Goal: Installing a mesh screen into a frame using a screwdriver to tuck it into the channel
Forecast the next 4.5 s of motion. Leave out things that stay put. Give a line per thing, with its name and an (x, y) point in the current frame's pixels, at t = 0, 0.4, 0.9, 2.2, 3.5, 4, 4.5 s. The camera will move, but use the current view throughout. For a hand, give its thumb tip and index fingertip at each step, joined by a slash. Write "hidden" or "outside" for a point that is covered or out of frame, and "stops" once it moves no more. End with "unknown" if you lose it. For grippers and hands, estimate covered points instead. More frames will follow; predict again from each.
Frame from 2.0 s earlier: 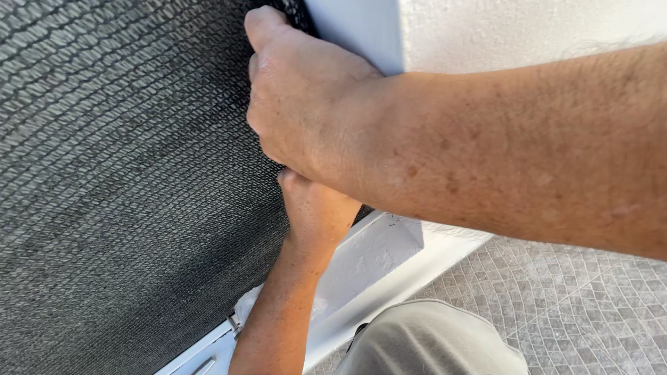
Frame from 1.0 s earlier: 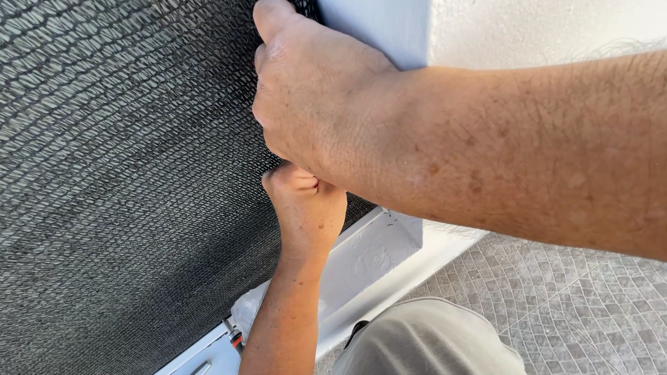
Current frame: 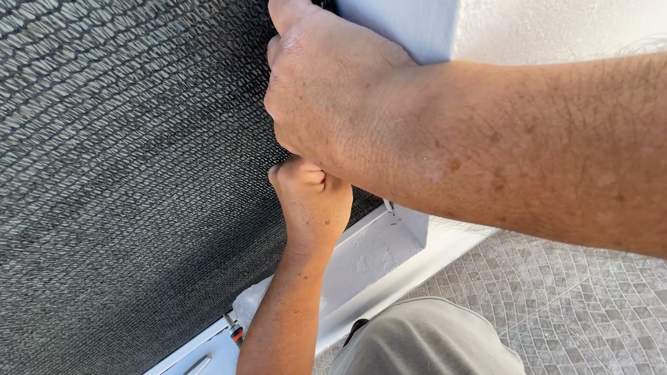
black and orange screwdriver: (238, 335) (238, 335) (238, 335) (238, 335) (238, 335) (246, 342) outside
left hand: (325, 167)/(310, 191) (332, 174)/(322, 193) (326, 164)/(316, 189) (336, 155)/(323, 182) (250, 264)/(244, 248) (280, 354)/(236, 348) outside
right hand: (342, 137)/(348, 128) (341, 140)/(345, 132) (343, 132)/(355, 131) (356, 125)/(370, 130) unknown

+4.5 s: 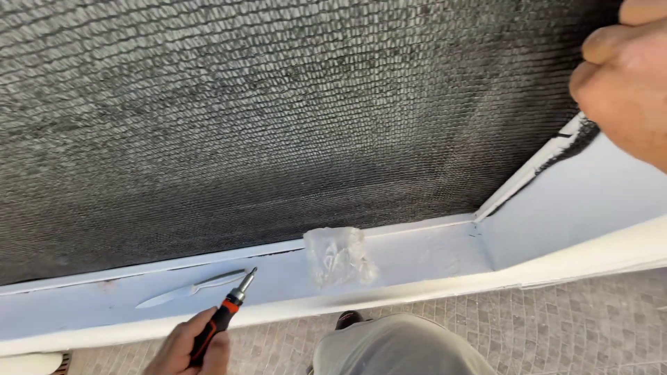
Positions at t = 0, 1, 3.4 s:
black and orange screwdriver: (222, 316) (502, 137) (526, 152)
black screw: (563, 135) (551, 138) (541, 148)
left hand: (216, 332)/(215, 306) (496, 137)/(486, 161) (520, 152)/(509, 145)
right hand: (601, 76)/(634, 93) (647, 88)/(637, 126) (645, 100)/(649, 137)

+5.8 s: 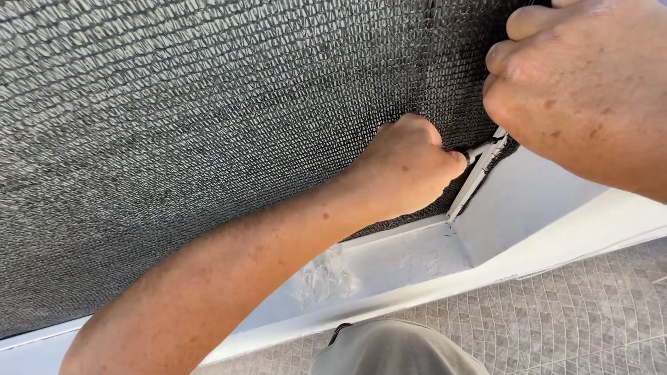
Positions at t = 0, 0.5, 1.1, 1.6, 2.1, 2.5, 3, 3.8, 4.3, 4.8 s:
black and orange screwdriver: (463, 157) (464, 152) (483, 148) (478, 152) (486, 151) stops
left hand: (454, 155)/(439, 170) (458, 154)/(443, 173) (464, 149)/(459, 151) (460, 157)/(448, 155) (460, 167)/(457, 165) (456, 164)/(452, 156) (457, 177)/(454, 170) (463, 154)/(453, 152) stops

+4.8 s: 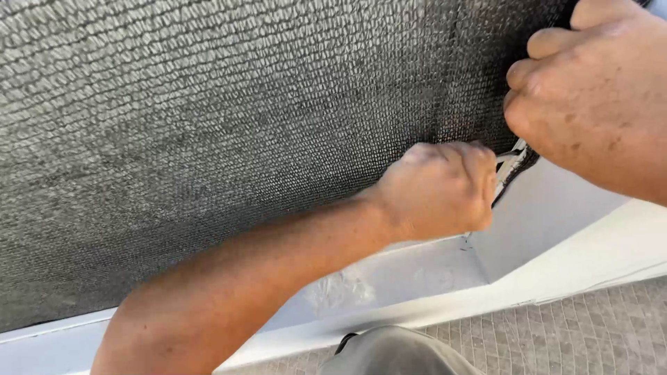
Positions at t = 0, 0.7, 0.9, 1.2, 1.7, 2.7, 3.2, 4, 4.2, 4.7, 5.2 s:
black and orange screwdriver: (500, 158) (489, 160) (503, 159) (482, 161) (478, 158) (485, 163) (493, 165) (495, 163) (504, 163) stops
left hand: (476, 162)/(465, 158) (482, 172)/(471, 177) (484, 148)/(468, 158) (468, 175)/(468, 167) (480, 171)/(462, 172) (473, 179)/(470, 177) (480, 178)/(464, 182) (485, 164)/(466, 174) (484, 179)/(470, 174) (480, 175)/(469, 177) (483, 180)/(472, 188)
right hand: (559, 99)/(562, 126) (562, 101)/(566, 131) (559, 102)/(563, 128) (557, 103)/(564, 131) (559, 102)/(564, 126) (551, 104)/(562, 131) (549, 103)/(563, 127) (540, 106)/(557, 121) (533, 108)/(553, 116) (546, 103)/(558, 122) (551, 107)/(561, 128)

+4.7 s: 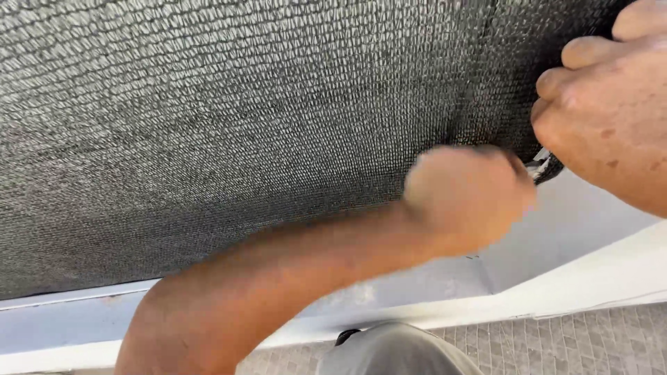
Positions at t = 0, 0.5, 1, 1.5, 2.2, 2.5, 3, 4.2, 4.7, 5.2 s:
black and orange screwdriver: (529, 166) (529, 171) (531, 172) (537, 172) (534, 169) (510, 177) (533, 171) (444, 313) (418, 372) (357, 341)
black screw: (540, 162) (541, 165) (541, 166) (547, 168) (551, 164) (549, 165) (549, 166) (555, 158) stops
left hand: (504, 180)/(492, 181) (506, 185)/(494, 193) (503, 186)/(493, 175) (511, 182)/(498, 178) (521, 159)/(507, 162) (513, 187)/(493, 200) (504, 169)/(498, 172) (452, 323)/(436, 315) outside (315, 316)/(307, 286)
right hand: (578, 112)/(590, 132) (583, 116)/(591, 138) (579, 121)/(589, 138) (590, 120)/(598, 139) (581, 116)/(598, 138) (591, 120)/(602, 140) (592, 127)/(601, 143) (548, 366)/(545, 347) outside/(421, 356) (349, 335)/(329, 310)

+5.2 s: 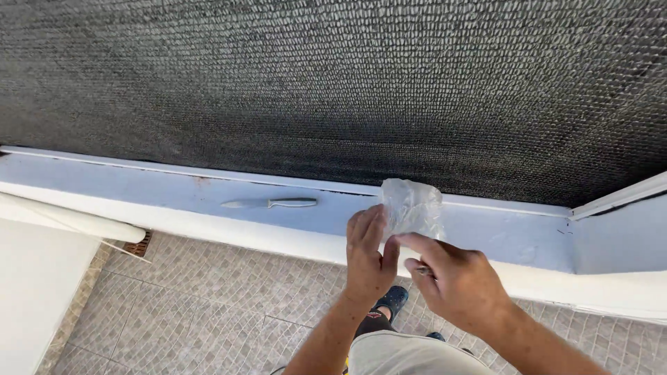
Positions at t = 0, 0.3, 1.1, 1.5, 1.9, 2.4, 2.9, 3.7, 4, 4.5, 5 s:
black and orange screwdriver: (427, 271) (445, 259) (481, 235) (479, 234) (474, 233) (471, 230) (504, 239) (516, 304) (514, 306) (512, 306) (504, 305)
clear plastic bag of screws: (412, 209) (422, 207) (435, 207) (437, 206) (438, 203) (445, 207) (440, 214) stops
black screw: hidden hidden hidden hidden hidden hidden (435, 189) (528, 249) (530, 254) (528, 255) (521, 256)
left hand: (390, 238)/(389, 210) (423, 247)/(432, 225) (422, 214)/(422, 207) (424, 207)/(423, 195) (436, 217)/(440, 214) (429, 206)/(434, 205) (431, 191)/(434, 192) (525, 256)/(530, 261) (528, 261)/(531, 267) (524, 261)/(529, 269) (517, 262)/(521, 268)
right hand: (419, 263)/(406, 236) (435, 231)/(438, 223) (451, 230)/(453, 222) (447, 225)/(449, 220) (446, 226)/(454, 225) (456, 228)/(457, 216) (482, 229)/(482, 208) (503, 296)/(497, 278) (501, 299)/(497, 295) (511, 301)/(489, 282) (514, 296)/(484, 282)

